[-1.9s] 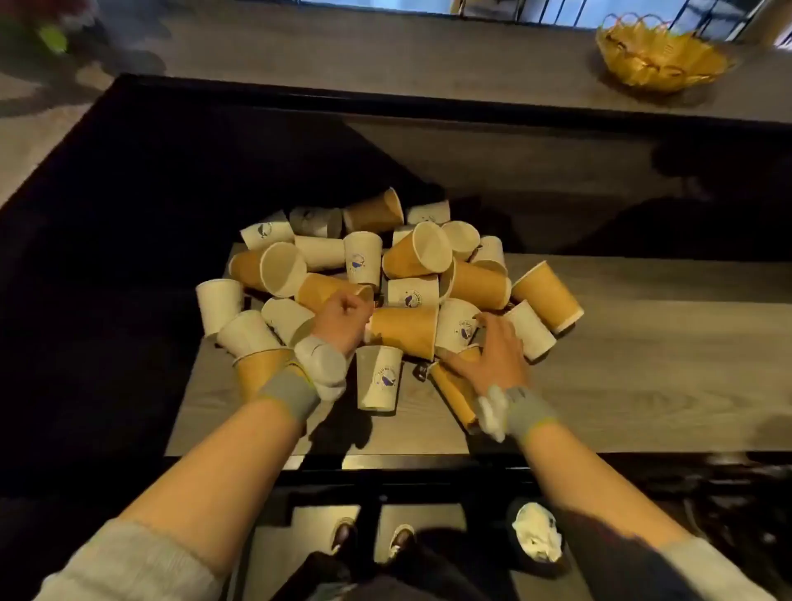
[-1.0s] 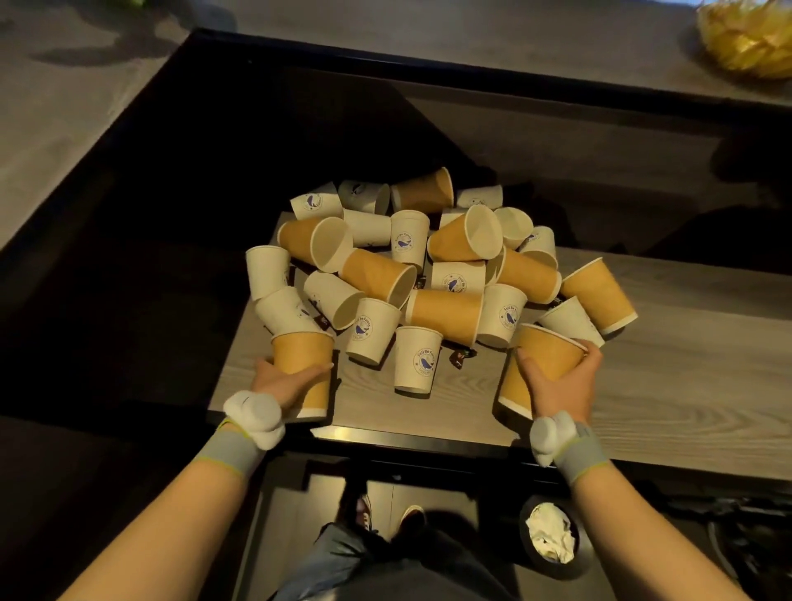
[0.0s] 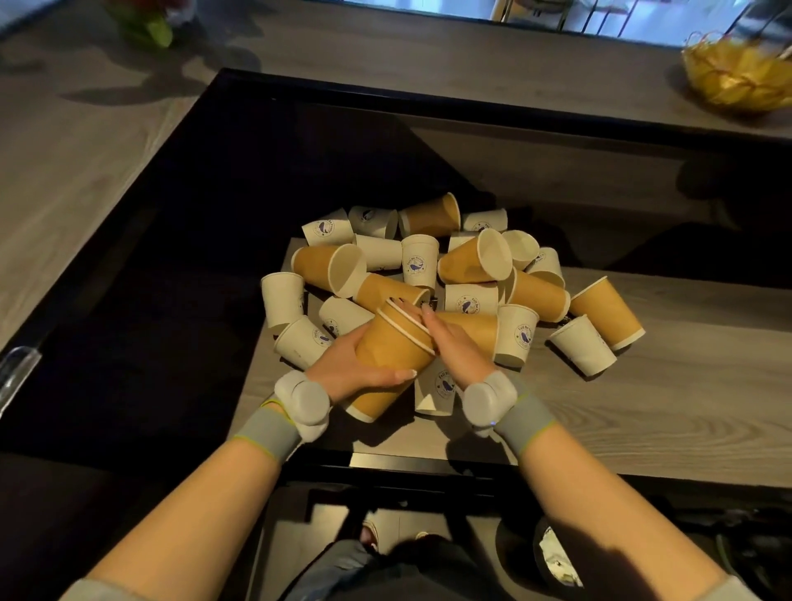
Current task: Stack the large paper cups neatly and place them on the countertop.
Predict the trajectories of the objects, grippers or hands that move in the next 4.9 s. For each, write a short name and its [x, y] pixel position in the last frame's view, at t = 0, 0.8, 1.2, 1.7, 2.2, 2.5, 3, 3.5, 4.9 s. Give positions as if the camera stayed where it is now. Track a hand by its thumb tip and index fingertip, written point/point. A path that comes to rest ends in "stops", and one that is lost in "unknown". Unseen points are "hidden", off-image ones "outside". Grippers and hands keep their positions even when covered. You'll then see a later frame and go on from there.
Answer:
large brown paper cup: [384, 366] [359, 398] [366, 401] [343, 396] [349, 384] [350, 370] [347, 374] [383, 349] [288, 274]
large brown paper cup: [403, 325] [368, 356] [375, 360] [350, 351] hidden hidden hidden hidden hidden
large brown paper cup: [473, 332] [458, 334] [461, 299] [414, 302] [359, 331] [369, 322] [380, 324] [436, 307] [318, 235]
small white paper cup: [303, 343] [303, 343] [303, 343] [303, 343] [303, 343] [303, 343] [274, 376] [310, 362] [312, 374]
left hand: [413, 372]/[397, 322] [383, 404]/[356, 341] [387, 407]/[368, 349] [358, 402]/[350, 352] [366, 392]/[363, 346] [343, 388]/[339, 332] [295, 407]/[250, 339] [332, 389]/[283, 324] [323, 305]/[283, 253]
right hand: [419, 304]/[400, 303] [490, 312]/[489, 331] [504, 280]/[501, 309] [454, 275]/[445, 296] [342, 360]/[364, 366] [350, 353]/[375, 359] [356, 353]/[384, 365] [416, 315]/[422, 332] [378, 238]/[384, 241]

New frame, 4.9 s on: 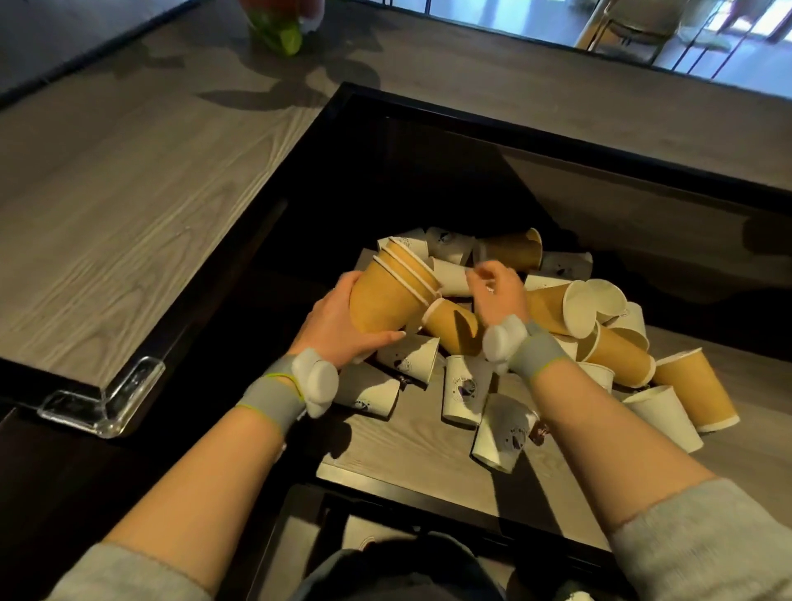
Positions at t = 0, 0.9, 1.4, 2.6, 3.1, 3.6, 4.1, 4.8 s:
large brown paper cup: [381, 301] [369, 330] [366, 328] [451, 297] [462, 294] [513, 308] [522, 318] [548, 308]
large brown paper cup: [412, 263] [399, 293] [388, 284] hidden hidden hidden hidden hidden
large brown paper cup: [452, 326] [463, 349] [474, 341] [512, 264] [522, 262] hidden hidden hidden
large brown paper cup: [561, 309] [561, 309] [561, 309] [555, 305] [585, 280] [568, 281] [578, 291] [599, 282]
large brown paper cup: [698, 389] [698, 389] [698, 389] [698, 389] [698, 389] [698, 389] [661, 370] [690, 283]
left hand: [405, 336]/[369, 273] [394, 361]/[359, 304] [395, 357]/[351, 298] [468, 332]/[451, 260] [479, 329]/[459, 260] [523, 343]/[513, 272] [536, 355]/[519, 287] [562, 340]/[541, 274]
right hand: [467, 271]/[469, 274] [463, 347]/[496, 309] [470, 363]/[508, 307] [556, 318]/[596, 265] [587, 273]/[614, 247] [578, 253]/[557, 255] [667, 355]/[676, 327] [704, 259]/[755, 242]

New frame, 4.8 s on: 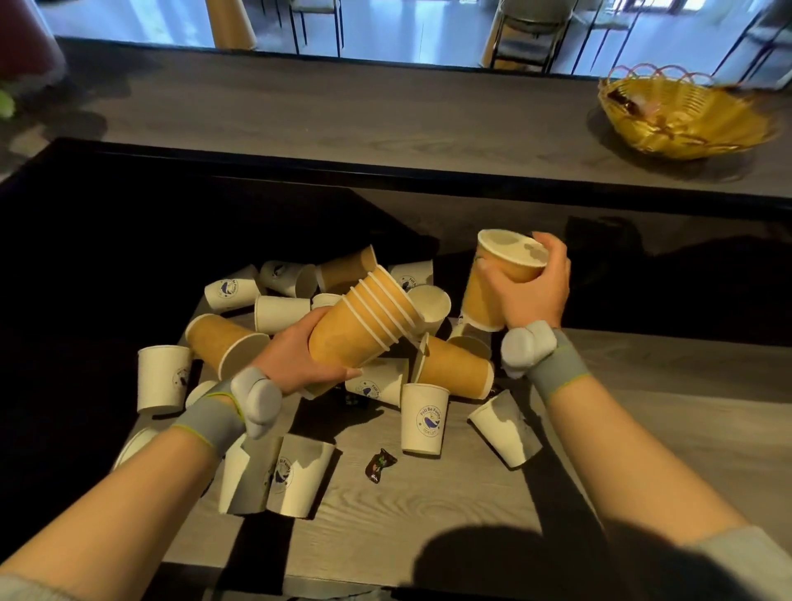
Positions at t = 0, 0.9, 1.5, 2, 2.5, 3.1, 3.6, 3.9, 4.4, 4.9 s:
large brown paper cup: [344, 337] [313, 341] [289, 362] [302, 352] [257, 350] [134, 335] [137, 334] [134, 325] [224, 330] [192, 321]
large brown paper cup: [501, 280] [366, 272] [341, 286] [368, 294] hidden hidden hidden hidden hidden hidden
large brown paper cup: [454, 368] [443, 368] [438, 369] [444, 280] [336, 281] [180, 247] [179, 249] [174, 236] hidden hidden
large brown paper cup: [225, 346] [225, 346] [225, 346] [225, 346] [225, 346] [225, 346] [223, 348] [237, 345] [351, 287] [275, 261]
left hand: [358, 371]/[337, 300] [334, 376]/[304, 308] [312, 394]/[278, 327] [320, 389]/[297, 314] [270, 391]/[255, 310] [162, 361]/[120, 310] [161, 358]/[121, 311] [158, 349]/[121, 300] [227, 372]/[230, 296] [204, 358]/[197, 287]
right hand: [481, 259]/[531, 232] [428, 353]/[431, 314] [421, 378]/[416, 329] [451, 261]/[470, 245] [350, 248]/[325, 234] [240, 331]/[269, 301] [210, 373]/[253, 327] [240, 346]/[273, 310] [379, 260]/[390, 265] [339, 256]/[355, 254]

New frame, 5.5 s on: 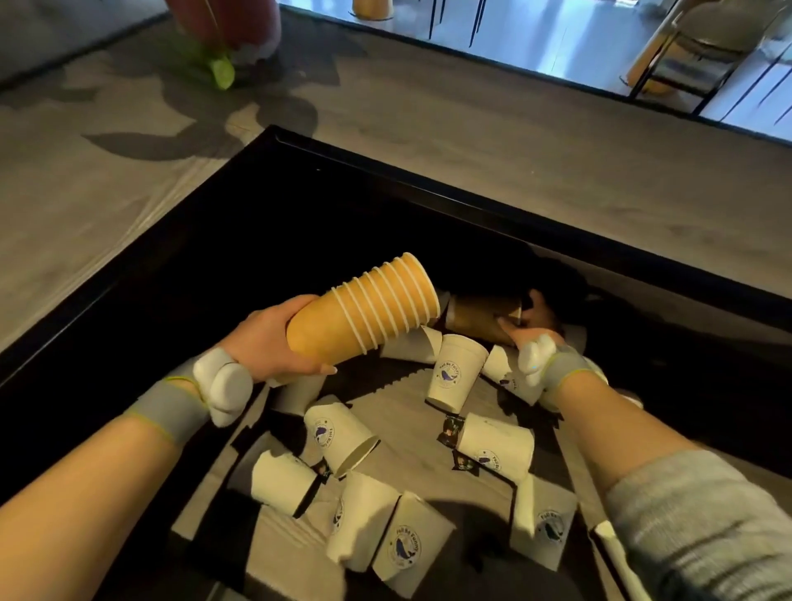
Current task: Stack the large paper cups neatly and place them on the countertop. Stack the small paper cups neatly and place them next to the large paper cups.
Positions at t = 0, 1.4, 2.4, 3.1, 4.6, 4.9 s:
large brown paper cup: [324, 331] [394, 380] [431, 308] [386, 47] [388, 70] [388, 70]
large brown paper cup: [485, 317] [508, 412] [591, 96] outside outside hidden
left hand: [329, 370]/[323, 294] [377, 444]/[395, 356] [481, 248]/[460, 190] outside [371, 217]/[370, 234] [355, 334]/[349, 338]
right hand: [497, 318]/[530, 291] [532, 386]/[524, 359] [645, 161]/[547, 141] outside [548, 241]/[512, 256] [479, 365]/[454, 385]

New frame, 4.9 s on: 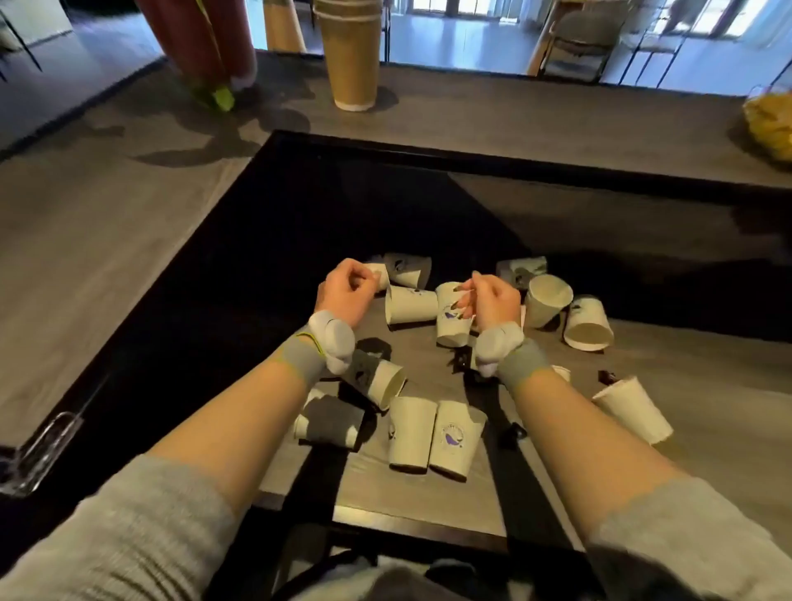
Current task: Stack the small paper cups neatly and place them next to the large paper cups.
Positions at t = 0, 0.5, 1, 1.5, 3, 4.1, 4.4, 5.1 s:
small white paper cup: [329, 420] [329, 420] [326, 424] [419, 377] [360, 429] [459, 403] [454, 406] [449, 406]
small white paper cup: [457, 439] [457, 439] [474, 419] [473, 351] hidden hidden hidden hidden
small white paper cup: [412, 432] [412, 432] [412, 432] [412, 432] [409, 435] [463, 385] [457, 390] hidden
small white paper cup: [551, 400] [551, 400] [551, 400] [551, 400] [551, 400] [543, 399] [572, 394] [454, 386]
left hand: [377, 275]/[372, 280] [330, 376]/[305, 382] [317, 401]/[316, 398] [428, 352]/[386, 334] [389, 429]/[370, 383] [491, 418]/[452, 356] [461, 381]/[450, 358] [436, 363]/[444, 368]
right hand: [474, 277]/[460, 293] [449, 393]/[460, 399] [477, 386]/[480, 405] [503, 330]/[491, 347] [417, 416]/[425, 424] [537, 389]/[547, 370] [584, 365]/[583, 378] [449, 415]/[451, 409]

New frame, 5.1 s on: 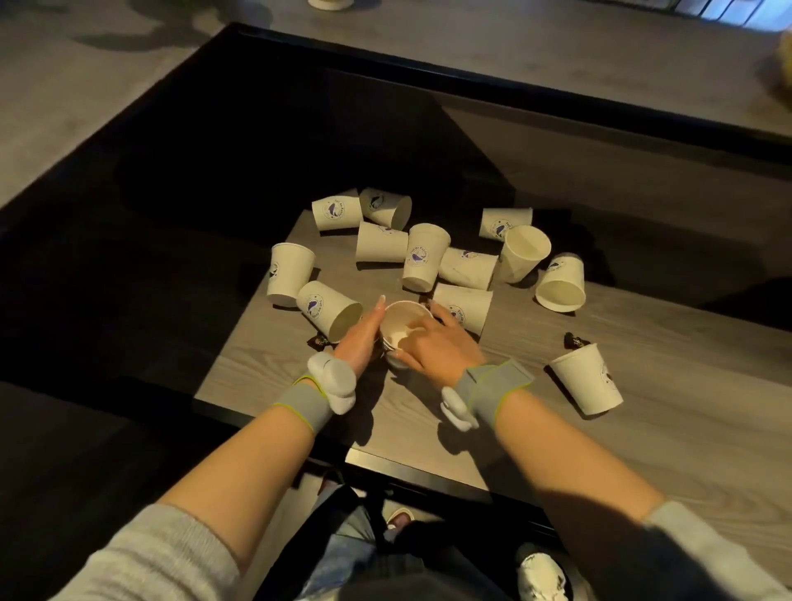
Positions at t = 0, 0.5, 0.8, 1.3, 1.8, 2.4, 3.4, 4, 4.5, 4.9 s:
small white paper cup: [587, 379] [587, 379] [564, 374] [484, 292] [399, 331] hidden hidden hidden hidden hidden
small white paper cup: [329, 310] [329, 310] [329, 310] [329, 310] [329, 310] [338, 310] [422, 255] [395, 309] [378, 292] [378, 292]
left hand: [384, 298]/[398, 307] [389, 317]/[394, 313] [392, 317]/[391, 307] [369, 301]/[377, 299] [306, 292]/[311, 286] [351, 315]/[322, 276] [398, 234]/[419, 252] [379, 290]/[387, 291] [309, 282]/[289, 244] [309, 285]/[285, 259]
right hand: [391, 350]/[400, 348] [495, 335]/[504, 305] [541, 369]/[567, 348] [454, 282]/[506, 234] [383, 344]/[402, 286] [380, 311]/[392, 279] [454, 243]/[448, 221] [417, 296]/[408, 287] [399, 276]/[399, 265] [416, 263]/[419, 252]

